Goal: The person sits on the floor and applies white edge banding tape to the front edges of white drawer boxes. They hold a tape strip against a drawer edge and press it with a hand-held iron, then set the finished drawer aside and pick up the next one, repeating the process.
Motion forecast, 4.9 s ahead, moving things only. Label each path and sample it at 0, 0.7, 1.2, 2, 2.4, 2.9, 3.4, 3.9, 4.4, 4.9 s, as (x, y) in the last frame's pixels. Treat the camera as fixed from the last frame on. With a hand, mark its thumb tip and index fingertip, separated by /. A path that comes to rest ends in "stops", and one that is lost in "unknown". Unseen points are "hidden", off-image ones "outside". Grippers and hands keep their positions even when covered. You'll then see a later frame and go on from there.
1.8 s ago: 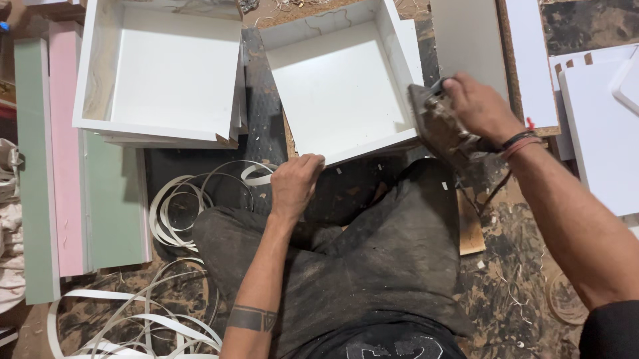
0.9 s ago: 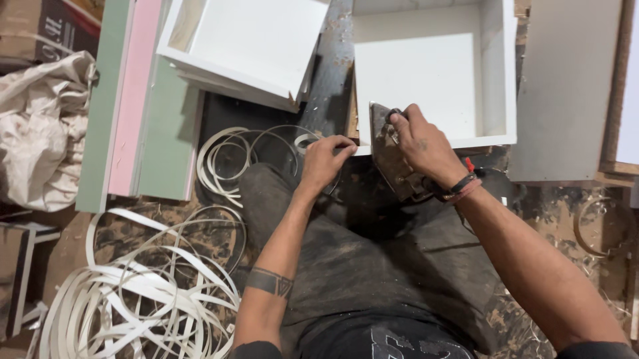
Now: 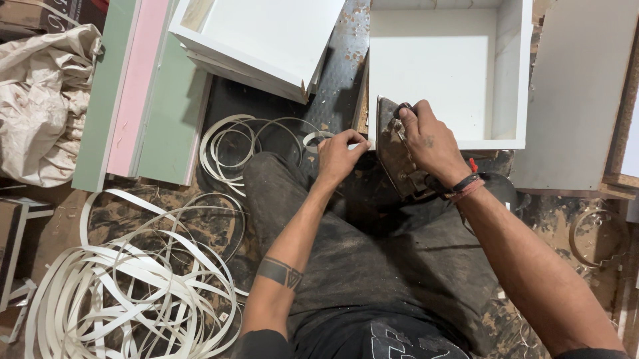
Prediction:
metal clothes iron: (402, 148) (403, 147) (406, 147) (543, 142) (553, 268) (507, 292) (521, 264) (538, 230) stops
white drawer box: (444, 72) (444, 72) (444, 72) (444, 72) (444, 72) (444, 72) (444, 72) (444, 72) (448, 59) (442, 69)
left hand: (371, 140)/(364, 142) (355, 158)/(355, 155) (354, 161)/(352, 140) (384, 147)/(381, 142) (382, 148)/(380, 142) (382, 146)/(379, 140) (380, 145)/(378, 137) (379, 146)/(378, 138) (420, 167)/(427, 124) (433, 157)/(450, 117)
right hand: (404, 109)/(414, 121) (405, 109)/(414, 120) (405, 108)/(414, 117) (581, 99)/(569, 111) (572, 247)/(569, 249) (525, 264)/(516, 268) (510, 174)/(516, 168) (406, 134)/(413, 102) (503, 109)/(522, 77) (499, 112)/(511, 83)

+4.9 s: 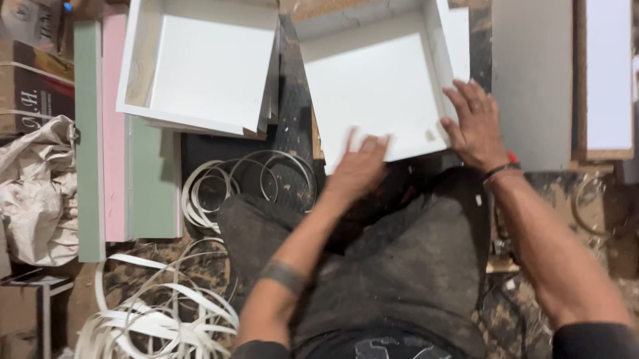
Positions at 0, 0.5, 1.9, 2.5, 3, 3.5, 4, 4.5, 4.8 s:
white drawer box: (374, 85) (376, 78) (402, 97) (405, 79) (388, 76) stops
coiled white edge banding strip: (238, 189) (238, 189) (238, 189) (234, 191) (231, 192) (229, 194) (241, 196) (248, 197) (248, 182)
left hand: (386, 173)/(390, 133) (349, 169)/(349, 151) (287, 196)/(286, 188) (312, 189)/(313, 181) (312, 184)/(305, 181) (342, 190)/(334, 192) (373, 217)/(380, 207) (371, 201)/(377, 185) (341, 163)/(342, 153)
right hand: (437, 117)/(442, 85) (345, 164)/(338, 132) (446, 172)/(463, 149) (383, 156)/(411, 143) (410, 152)/(413, 137) (370, 181)/(375, 177) (394, 203)/(390, 208) (436, 177)/(432, 175) (489, 122)/(489, 126)

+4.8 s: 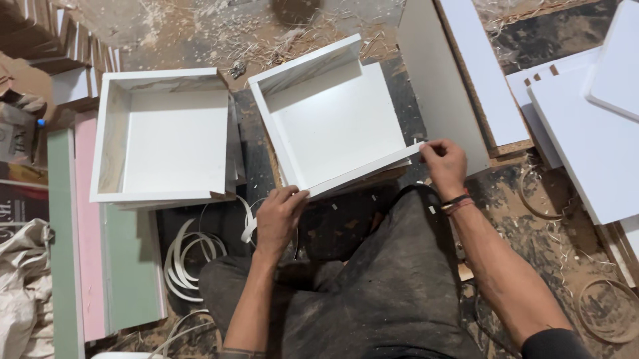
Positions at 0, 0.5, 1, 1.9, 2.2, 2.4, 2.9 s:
metal clothes iron: (469, 227) (469, 227) (471, 222) (477, 210) (427, 164) (414, 158) (380, 167)
coiled white edge banding strip: (225, 239) (229, 240) (232, 238) (221, 243) (216, 247) (215, 246) (209, 247)
left hand: (305, 201)/(304, 193) (339, 193)/(338, 180) (364, 175)/(370, 169) (368, 174)/(370, 169) (367, 176)/(369, 169) (367, 175)/(370, 169) (337, 188)/(338, 185)
right hand: (421, 141)/(422, 144) (415, 146)/(418, 147) (429, 146)/(428, 143) (480, 182)/(480, 182) (425, 129)/(430, 134) (410, 120)/(420, 127) (375, 134)/(387, 135)

